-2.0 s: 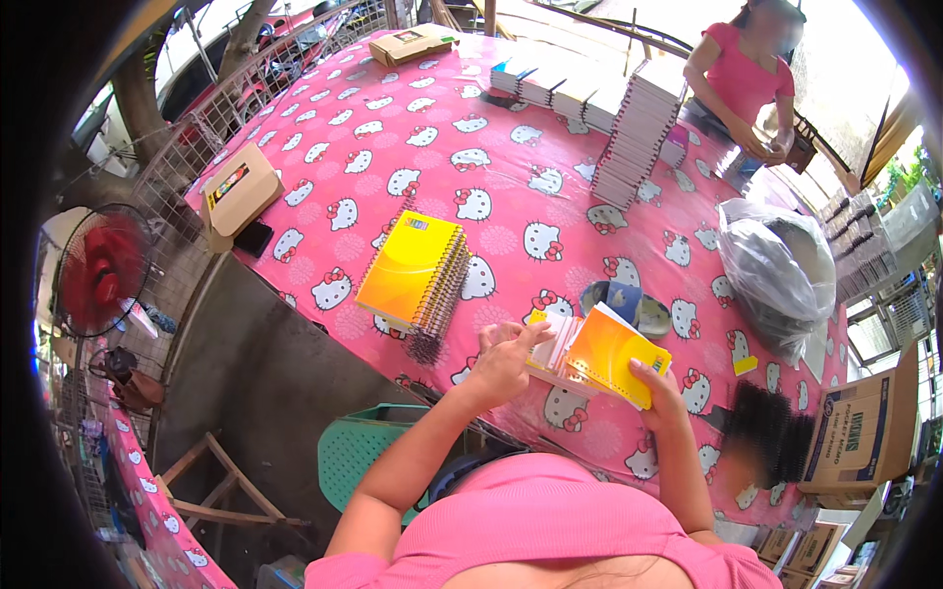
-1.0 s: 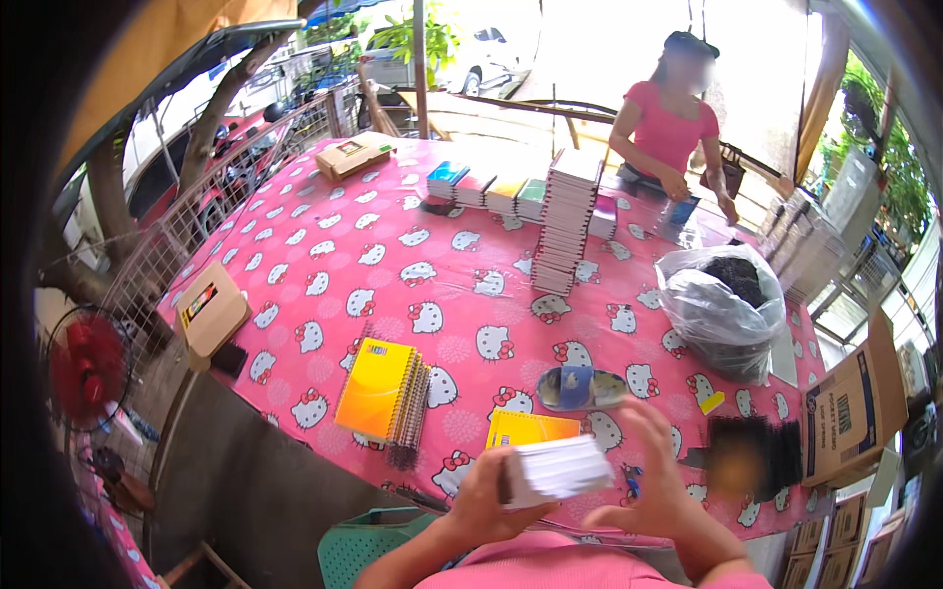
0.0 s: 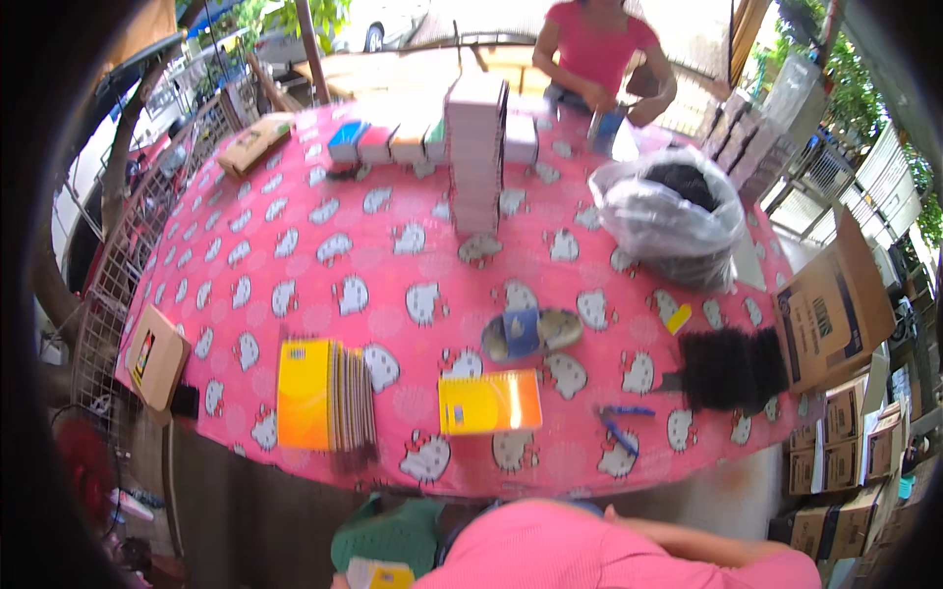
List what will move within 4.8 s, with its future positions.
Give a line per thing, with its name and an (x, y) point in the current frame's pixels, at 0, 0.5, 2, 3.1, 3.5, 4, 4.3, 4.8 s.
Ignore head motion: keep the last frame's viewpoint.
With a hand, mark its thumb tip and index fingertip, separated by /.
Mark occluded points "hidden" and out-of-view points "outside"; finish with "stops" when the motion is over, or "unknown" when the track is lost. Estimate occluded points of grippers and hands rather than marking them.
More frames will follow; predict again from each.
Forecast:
stack of unbound yellow-orange notebooks: (380, 576) (397, 454) hidden (505, 402) stops
yellow-orange pocket notebook: hidden hidden hidden (483, 375) (493, 385) (495, 393) stops
left hand: (384, 585)/(347, 563) (391, 493)/(387, 452) (421, 348)/(371, 338) (494, 387)/(487, 362) (496, 387)/(498, 376) (519, 395)/(503, 384) stops
right hand: (603, 508)/(595, 521) (475, 522)/(483, 404) (376, 341)/(373, 317) (514, 390)/(526, 364) (682, 361)/(690, 353) (568, 387)/(565, 367) (572, 384)/(559, 374) (549, 391)/(556, 376)

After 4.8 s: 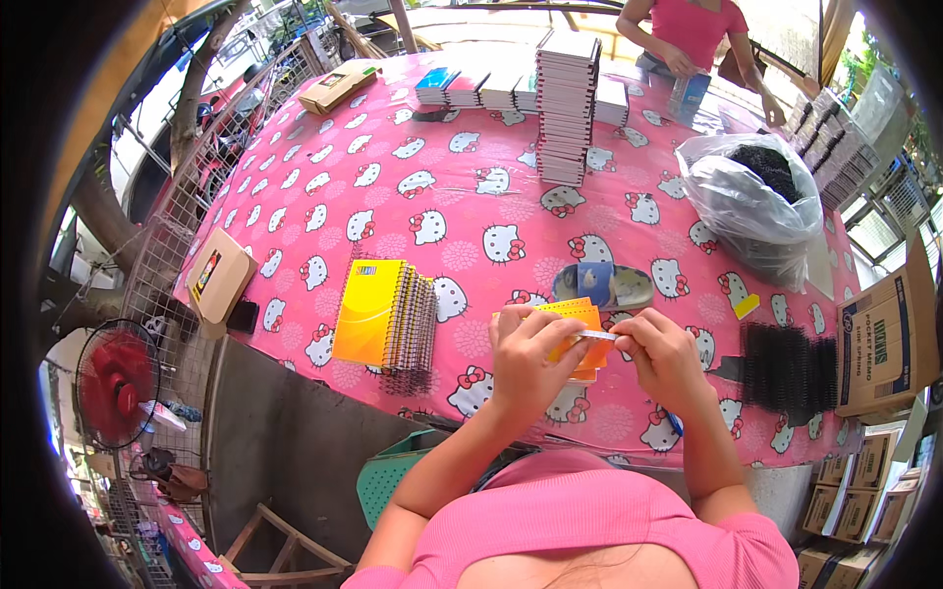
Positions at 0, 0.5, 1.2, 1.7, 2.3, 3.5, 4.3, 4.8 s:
yellow-orange pocket notebook: (563, 339) (569, 337) (568, 339) (566, 340) (539, 323) (369, 304) stops
blue slide sandal: (603, 286) (601, 283) (672, 278) (575, 284) (625, 299) stops
blue-handled cutting pliers: (672, 420) (672, 420) (672, 420) (672, 420) (665, 402) (664, 388) stops
black spiral binding coil: (631, 340) (643, 344) (631, 335) (579, 331) (567, 321) (336, 290) (346, 291) (349, 286)
left hand: (581, 343)/(576, 326) (580, 341)/(573, 322) (559, 340)/(550, 304) (517, 332)/(513, 307) (555, 371)/(548, 358) (320, 334)/(327, 346) (330, 338)/(339, 322) (331, 334)/(336, 318)
right hand: (613, 341)/(622, 327) (624, 308)/(629, 283) (629, 301)/(631, 273) (601, 295)/(590, 266) (659, 414)/(680, 385) (649, 354)/(662, 334) (410, 249)/(408, 252) (430, 243)/(438, 229)

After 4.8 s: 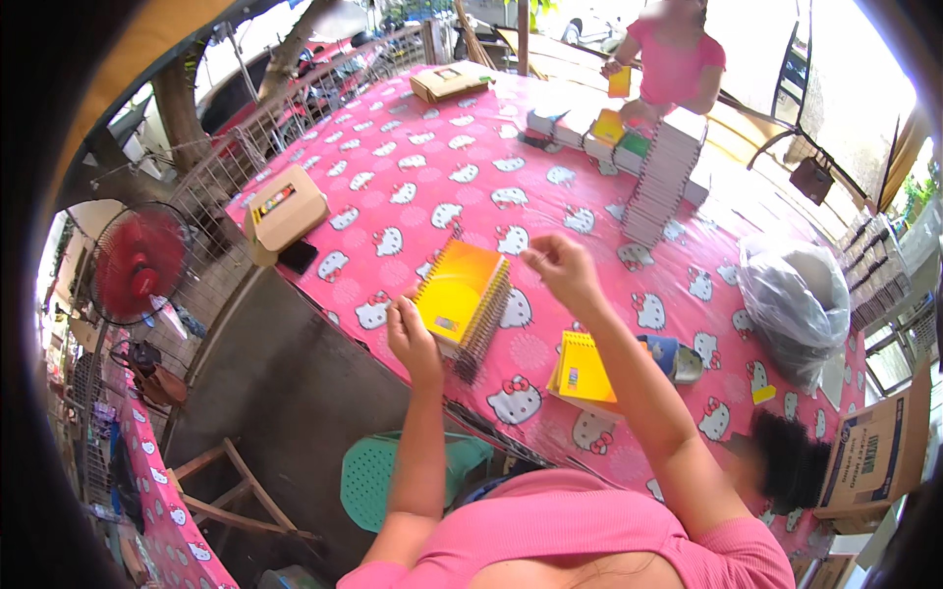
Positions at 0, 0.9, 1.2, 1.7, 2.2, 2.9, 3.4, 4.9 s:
yellow-orange pocket notebook: hidden (580, 347) (593, 356) (610, 362) (627, 374) (628, 368) (611, 352) (611, 358)
blue slide sandal: (667, 359) (667, 359) (667, 359) (667, 359) (667, 359) (667, 359) (667, 359) (747, 361)
left hand: (403, 301)/(412, 289) (588, 350)/(596, 319) (604, 357)/(606, 349) (609, 358)/(614, 344) (634, 359)/(632, 348) (629, 359)/(625, 347) (619, 358)/(620, 345) (632, 372)/(635, 340)
right hand: (524, 254)/(532, 244) (605, 365)/(616, 354) (721, 387)/(738, 388) (739, 415)/(745, 412) (655, 356)/(654, 346) (644, 358)/(645, 350) (650, 363)/(656, 354) (704, 348)/(706, 332)

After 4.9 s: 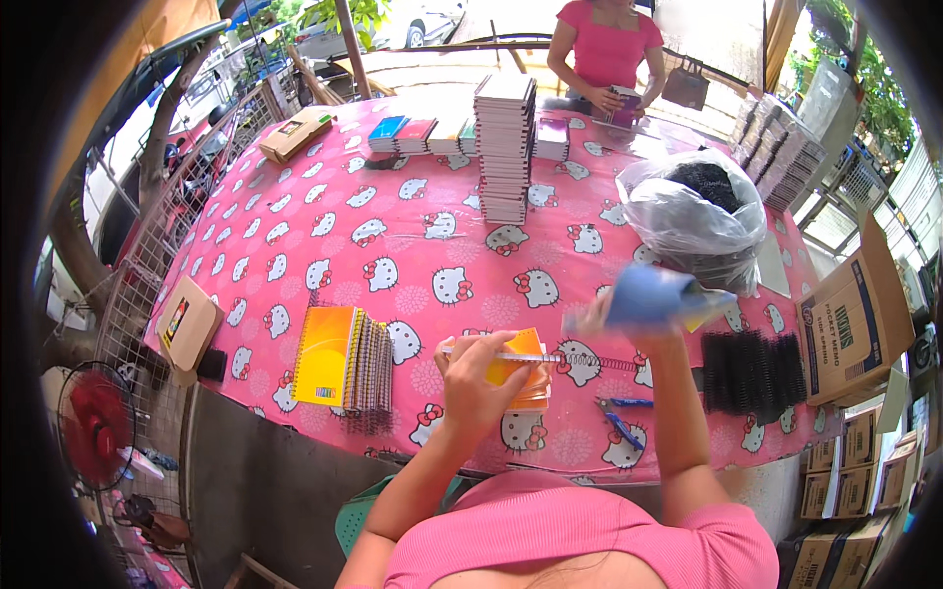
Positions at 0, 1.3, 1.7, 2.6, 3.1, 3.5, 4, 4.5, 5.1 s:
yellow-orange pocket notebook: (498, 359) (485, 358) (491, 362) (482, 360) (322, 327) (323, 354) stops
yellow-orange pocket notebook: hidden hidden hidden hidden hidden hidden (526, 342) (482, 352) (483, 358)
blue slide sandal: (656, 302) (568, 321) stops
blue-handled cutting pliers: (620, 414) (608, 418) (534, 419) (610, 420) (614, 420) (618, 420) stops
black spiral binding coil: (578, 361) (518, 358) (522, 362) (511, 353) (366, 334) (348, 358) stops
left hand: (526, 364)/(512, 333) (507, 398)/(501, 395) (506, 399)/(507, 389) (495, 392)/(496, 383) (263, 399)/(256, 377) (271, 385)/(281, 373) (442, 367)/(412, 338) (509, 353)/(505, 348) (516, 363)/(508, 349)
right hand: (600, 308)/(598, 289) (601, 425)/(612, 398) (527, 428)/(532, 393) (596, 421)/(605, 398) (354, 304)/(354, 269) (367, 312)/(369, 279) (544, 348)/(555, 336) (654, 328)/(673, 319) (592, 353)/(587, 332)

